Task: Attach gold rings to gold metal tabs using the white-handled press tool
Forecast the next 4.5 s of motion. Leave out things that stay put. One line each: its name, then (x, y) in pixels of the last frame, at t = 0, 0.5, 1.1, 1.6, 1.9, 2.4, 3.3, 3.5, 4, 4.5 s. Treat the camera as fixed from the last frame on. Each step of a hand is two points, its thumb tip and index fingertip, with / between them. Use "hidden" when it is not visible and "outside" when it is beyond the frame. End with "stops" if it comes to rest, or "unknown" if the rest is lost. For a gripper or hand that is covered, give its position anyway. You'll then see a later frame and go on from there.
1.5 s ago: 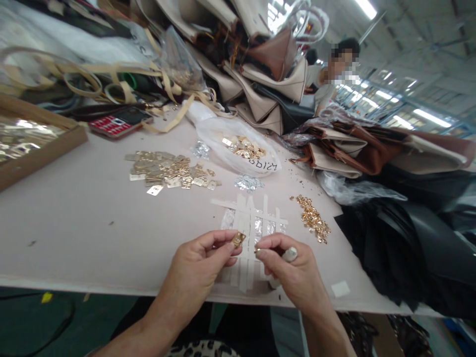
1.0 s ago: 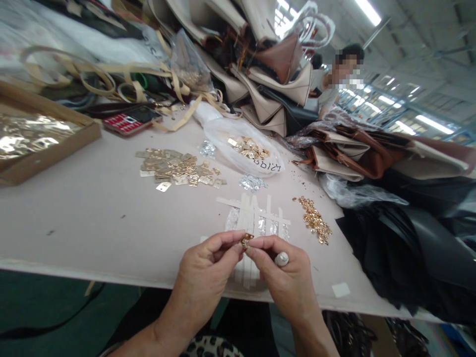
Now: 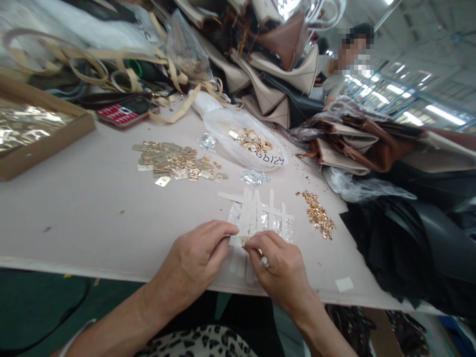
white-handled press tool: (265, 262) (295, 259) (269, 185) (260, 187) (275, 185) (265, 184) (288, 193) (292, 200) (279, 228) (258, 243)
gold metal tab: (244, 241) hidden hidden hidden hidden hidden hidden hidden (240, 249) (238, 253)
left hand: (226, 240)/(238, 236) (223, 260)/(243, 252) (232, 267)/(243, 257) (233, 267)/(242, 256) (236, 272)/(243, 256) (235, 273)/(243, 258) stops
right hand: (252, 246)/(245, 251) (251, 265)/(234, 263) (263, 185)/(259, 185) (261, 188)/(259, 187) (269, 185)/(267, 190) (261, 186)/(255, 183) (269, 197)/(268, 195) (270, 204)/(270, 205) (257, 233)/(255, 233) (246, 247)/(243, 247)

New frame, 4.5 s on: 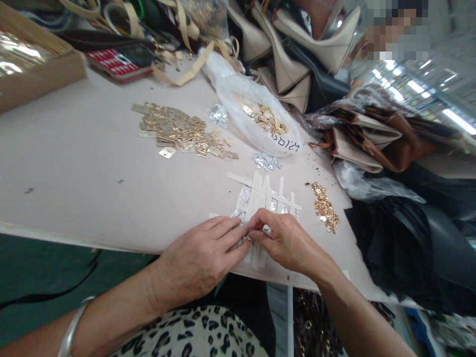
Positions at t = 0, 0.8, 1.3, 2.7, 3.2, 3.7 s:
white-handled press tool: (267, 230) (298, 242) (274, 234) (257, 230) (292, 244) (302, 254)
left hand: (239, 255)/(249, 243) (240, 254)/(250, 243) (239, 253)/(250, 245) (238, 252)/(247, 246) (241, 244)/(255, 240) (254, 256)/(246, 261)
right hand: (254, 233)/(251, 232) (342, 203)/(330, 206) (320, 208)/(312, 213) (307, 225)/(285, 236) (340, 223)/(321, 239) (363, 236)/(345, 246)

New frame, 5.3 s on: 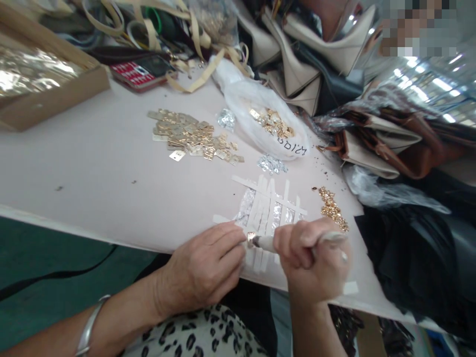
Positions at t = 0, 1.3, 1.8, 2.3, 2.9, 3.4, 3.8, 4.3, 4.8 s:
white-handled press tool: (269, 243) (333, 151) (305, 217) (319, 187) (324, 194) (330, 224) (318, 234) (303, 239) (300, 241)
gold metal tab: hidden hidden hidden hidden hidden hidden (214, 149) (265, 216) (268, 225)
left hand: (238, 260)/(243, 258) (228, 251)/(243, 254) (235, 249)/(247, 247) (187, 151)/(183, 154) (209, 143)/(204, 143) (217, 148)/(206, 143) (213, 154)/(213, 157) (273, 218)/(264, 208) (266, 228)/(275, 222)
right hand: (337, 244)/(309, 262) (310, 150)/(311, 139) (295, 215)/(290, 212) (318, 187)/(313, 186) (314, 192)/(311, 194) (312, 214)/(304, 217) (294, 223)/(287, 225) (274, 225)/(269, 224) (275, 226)/(271, 228)

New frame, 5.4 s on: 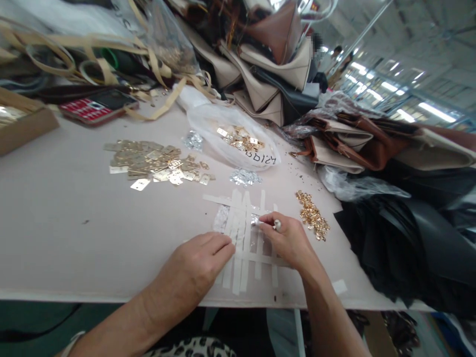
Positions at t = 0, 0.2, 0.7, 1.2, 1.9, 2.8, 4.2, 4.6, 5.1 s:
white-handled press tool: (277, 225) (267, 221) (263, 219) (267, 219) (243, 243) (255, 241) (238, 238) (269, 252) (251, 244)
left hand: (228, 253)/(234, 252) (223, 257)/(232, 255) (217, 265)/(231, 258) (209, 269)/(230, 260) (216, 273)/(229, 257) (214, 272)/(229, 259) (218, 274)/(230, 257) (215, 271)/(230, 258) (215, 269)/(230, 258)
right hand: (263, 225)/(259, 224) (257, 223)/(253, 222) (258, 223)/(252, 226) (258, 228)/(253, 223) (234, 252)/(228, 245) (243, 248)/(236, 242) (232, 244)/(219, 242) (290, 211)/(284, 213) (290, 210)/(278, 221)

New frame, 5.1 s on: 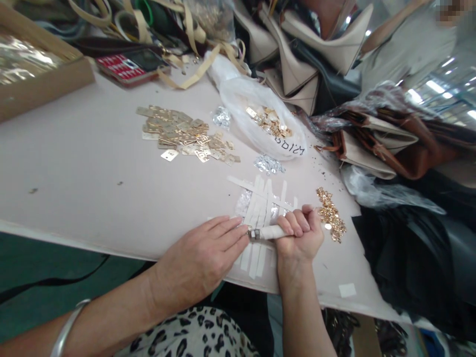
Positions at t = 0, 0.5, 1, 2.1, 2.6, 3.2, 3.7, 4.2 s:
white-handled press tool: (273, 232) (268, 231) (270, 235) (271, 240) (299, 261) (274, 241) (269, 240) (253, 239)
gold metal tab: (249, 234) (248, 231) (247, 234) (254, 236) (252, 238) (249, 241) (244, 240) (240, 240)
left hand: (236, 249)/(251, 241) (236, 252)/(251, 242) (235, 251)/(249, 242) (240, 242)/(255, 236) (249, 244)/(243, 250) (235, 259)/(249, 250) (236, 262)/(247, 251) (227, 258)/(235, 256)
right hand: (321, 205)/(307, 214) (321, 206)/(311, 213) (331, 213)/(319, 217) (313, 212)/(296, 225) (354, 238)/(339, 248) (323, 217)/(314, 226) (317, 216)/(310, 223) (311, 234)/(292, 247)

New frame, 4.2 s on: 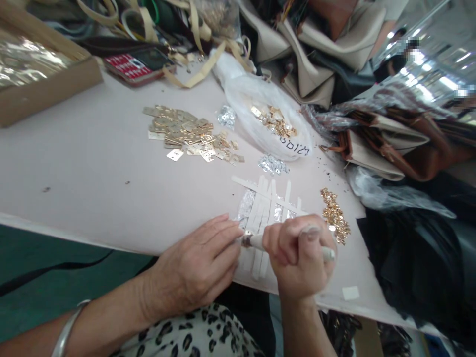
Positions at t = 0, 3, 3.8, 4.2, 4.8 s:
white-handled press tool: (258, 242) (338, 228) (344, 236) (312, 253) (299, 256)
gold metal tab: hidden hidden (206, 151) (256, 218) (265, 229)
left hand: (230, 258)/(238, 256) (179, 155)/(191, 162) (199, 163)/(199, 167) (260, 220)/(255, 211) (268, 235)/(271, 231)
right hand: (318, 238)/(298, 251) (323, 227)/(322, 231) (324, 229)/(320, 232) (278, 235)/(271, 232) (274, 239)/(265, 236)

